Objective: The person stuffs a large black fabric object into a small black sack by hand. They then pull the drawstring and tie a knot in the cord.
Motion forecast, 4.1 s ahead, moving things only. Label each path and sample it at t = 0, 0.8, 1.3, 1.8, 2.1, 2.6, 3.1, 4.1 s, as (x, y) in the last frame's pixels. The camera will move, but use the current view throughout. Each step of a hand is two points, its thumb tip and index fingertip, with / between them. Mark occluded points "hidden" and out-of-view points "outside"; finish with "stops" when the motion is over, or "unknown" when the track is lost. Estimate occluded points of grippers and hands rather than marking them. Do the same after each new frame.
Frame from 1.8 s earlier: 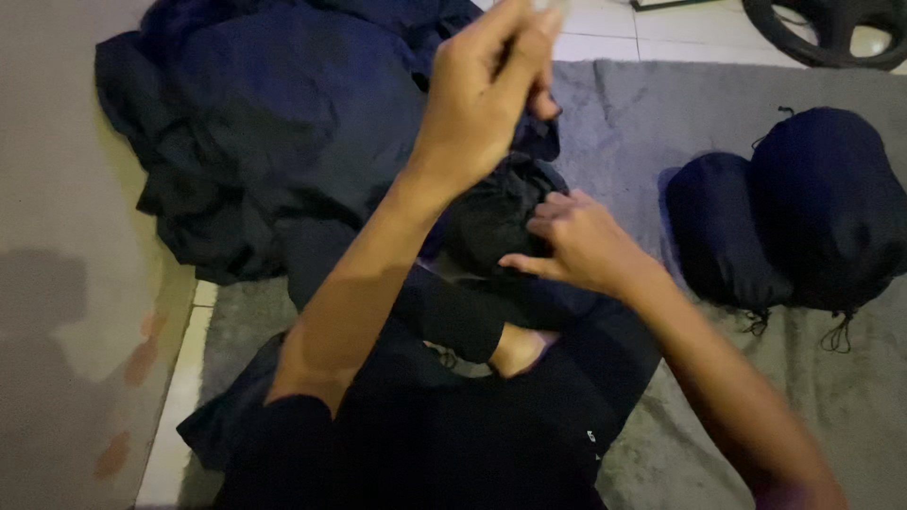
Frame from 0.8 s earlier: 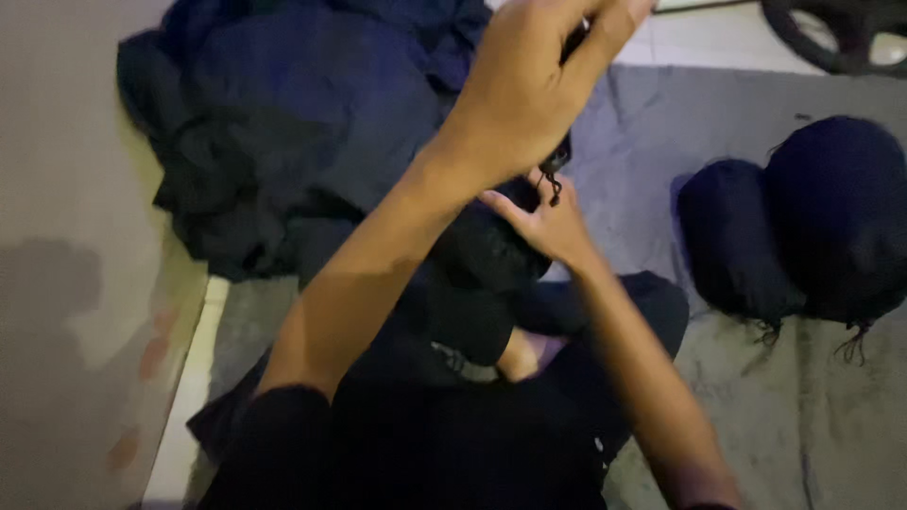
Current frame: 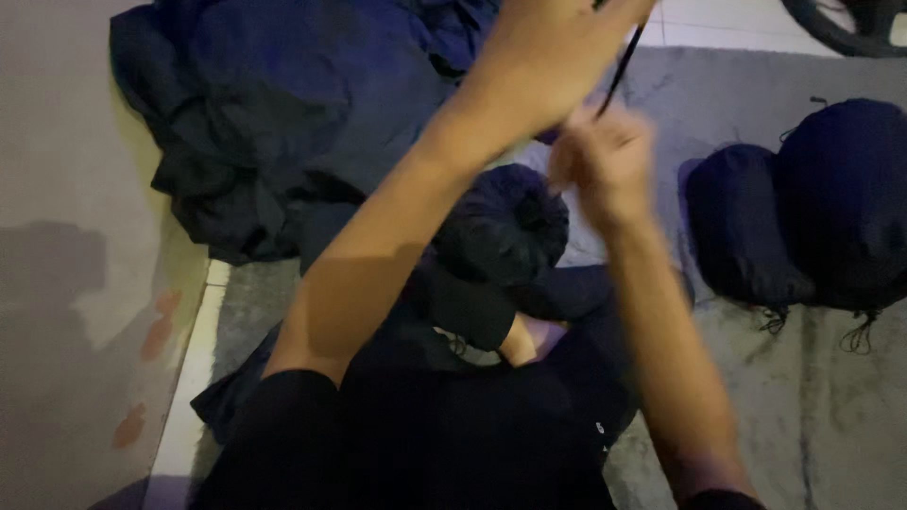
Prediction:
small black drawstring sack: (503, 224) (568, 243) (589, 216) (604, 233) (588, 228) (577, 226) (533, 239) (544, 234)
left hand: outside/(636, 19) (582, 81)/(605, 40) (626, 122)/(622, 106) (593, 143)/(581, 156) (586, 125)/(567, 156) (580, 117)/(575, 149) outside (524, 219)/(484, 206)
right hand: (565, 120)/(578, 151) (630, 82)/(645, 57) (617, 135)/(654, 61) (548, 159)/(575, 94) (564, 177)/(566, 154) (575, 179)/(574, 155) (572, 248)/(570, 229) (669, 214)/(634, 227)

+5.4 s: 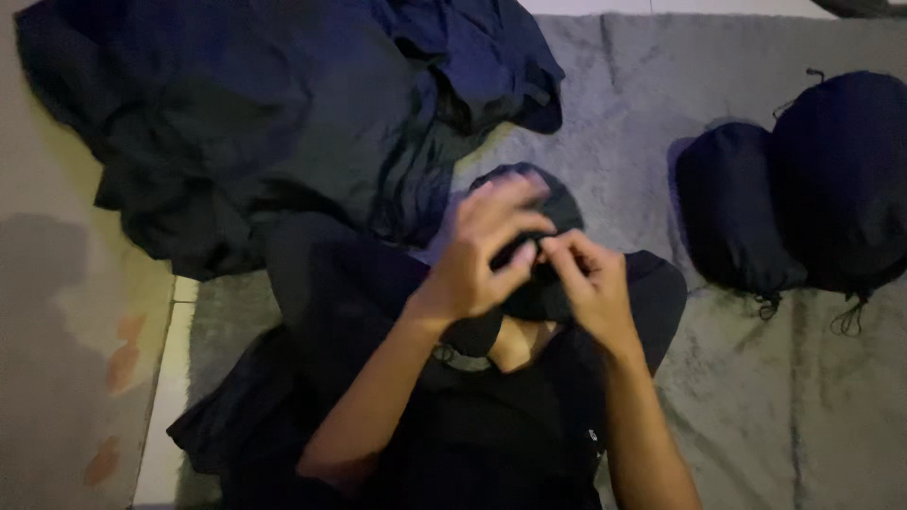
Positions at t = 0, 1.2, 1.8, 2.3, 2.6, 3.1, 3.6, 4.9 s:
small black drawstring sack: (527, 234) (514, 188) (507, 197) (518, 193) (522, 186) (538, 196) (552, 200) (554, 202)
left hand: (538, 257)/(543, 229) (531, 209)/(482, 144) (508, 167)/(535, 172) (530, 191)/(538, 212) (539, 203)/(548, 215) (552, 212)/(554, 229) (577, 226)/(573, 245) (555, 196)/(562, 200)
right hand: (552, 252)/(546, 271) (767, 138)/(744, 155) (605, 298)/(587, 293) (620, 251)/(624, 252) (526, 254)/(540, 227) (539, 272)/(536, 268) (588, 209)/(586, 196) (571, 205)/(572, 196)

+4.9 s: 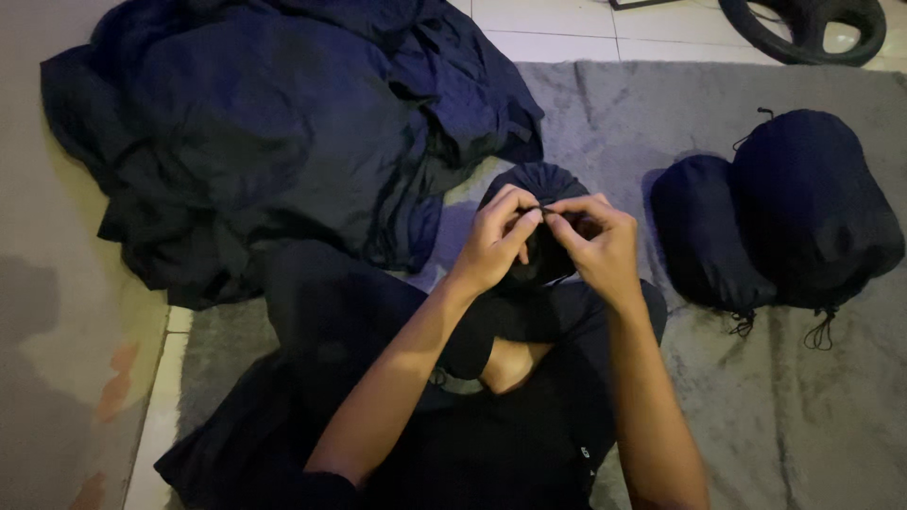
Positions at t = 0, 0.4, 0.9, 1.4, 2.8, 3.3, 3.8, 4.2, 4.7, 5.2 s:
small black drawstring sack: (536, 224) (523, 223) (525, 219) (523, 219) (525, 221) (523, 219) (525, 216) (530, 216) (524, 201) (517, 196)
left hand: (536, 219)/(542, 222) (530, 205)/(533, 215) (527, 216)/(537, 202) (535, 215)/(532, 208) (527, 214)/(525, 213) (535, 212)/(531, 212) (539, 198)/(541, 214) (556, 186)/(552, 206) (579, 201)/(560, 222) (579, 230)/(560, 249)
right hand: (551, 227)/(551, 219) (546, 214)/(552, 192) (551, 208)/(557, 192) (546, 208)/(544, 198) (547, 205)/(544, 194) (548, 205)/(543, 195) (536, 211)/(539, 200) (544, 207)/(544, 201) (532, 209)/(535, 205) (526, 198)/(532, 176)

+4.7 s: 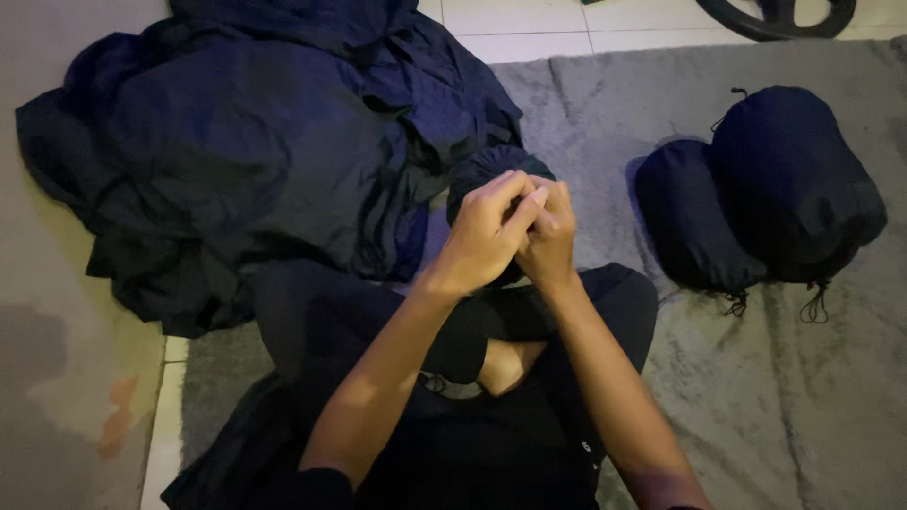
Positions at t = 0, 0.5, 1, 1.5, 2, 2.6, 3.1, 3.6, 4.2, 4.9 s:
small black drawstring sack: (496, 201) (490, 197) (482, 191) (487, 204) (490, 205) (490, 194) (494, 206) (575, 177) (639, 178) (841, 109)
plump black drawstring sack: (795, 169) (795, 169) (795, 169) (795, 169) (795, 169) (795, 169) (795, 169) (795, 169) (795, 169) (757, 158)
left hand: (546, 197)/(531, 219) (549, 225)/(533, 245) (521, 222)/(516, 236) (463, 204)/(433, 176) (460, 224)/(441, 216) (486, 242)/(452, 224) (483, 249)/(444, 230) (568, 235)/(538, 223) (668, 229)/(610, 207) (625, 230)/(610, 234)
right hand: (507, 208)/(511, 203) (501, 198)/(504, 175) (499, 183)/(495, 161) (509, 233)/(548, 184) (529, 224)/(536, 213) (498, 242)/(527, 219) (532, 216)/(557, 227) (586, 207)/(625, 189) (640, 240)/(680, 208) outside

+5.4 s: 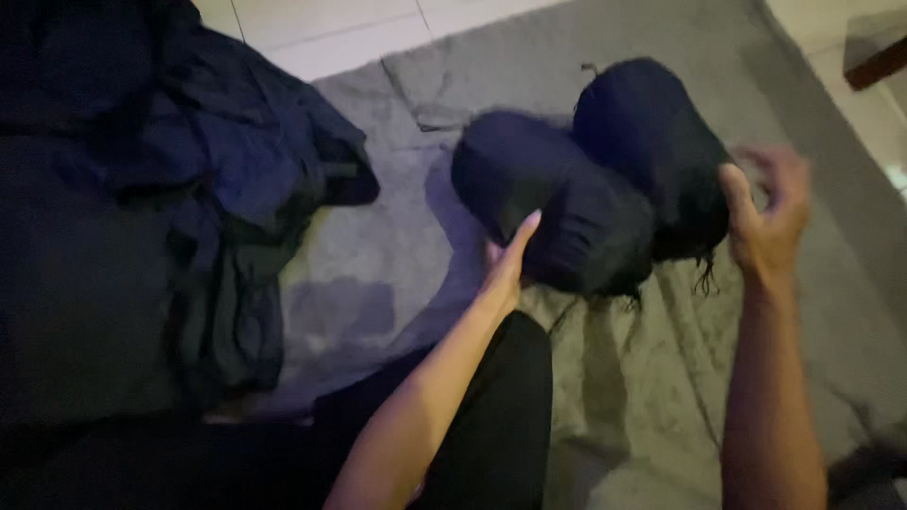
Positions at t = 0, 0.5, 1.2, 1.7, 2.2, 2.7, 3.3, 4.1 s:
small black drawstring sack: (743, 108) (807, 92) (737, 126) (768, 207) hidden hidden hidden hidden
large black fabric sheet: (128, 213) (128, 213) (128, 213) (128, 213) (128, 213) (55, 278) (64, 313) (73, 322)
plump black drawstring sack: (550, 198) (646, 130) (695, 84) outside stops
left hand: (541, 230)/(516, 225) (622, 192)/(551, 185) (664, 185)/(594, 154) (366, 326)/(340, 315) (212, 313)/(160, 304) (335, 382)/(326, 384) (239, 409)/(207, 404) (234, 359)/(240, 364)
right hand: (713, 189)/(723, 165) (855, 93)/(854, 82) (746, 168)/(754, 153) (455, 328)/(462, 290) (411, 354)/(404, 335) (377, 323)/(396, 306) (443, 274)/(437, 272) (416, 296)/(427, 289)

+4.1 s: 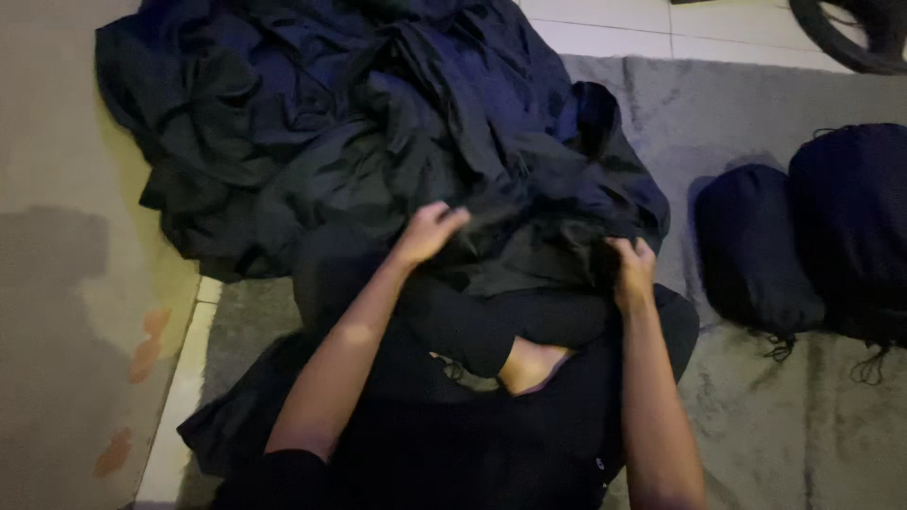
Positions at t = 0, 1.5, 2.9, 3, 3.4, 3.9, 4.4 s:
left hand: (472, 215)/(463, 225) (496, 275)/(508, 265) (505, 303)/(506, 292) (526, 317)/(521, 288) (533, 327)/(518, 274) (533, 349)/(523, 274) (435, 251)/(433, 219)
right hand: (606, 241)/(613, 242) (553, 280)/(555, 257) (578, 272)/(561, 259) (544, 260)/(558, 231) (560, 235)/(557, 231) (671, 204)/(691, 194) (576, 313)/(582, 297)

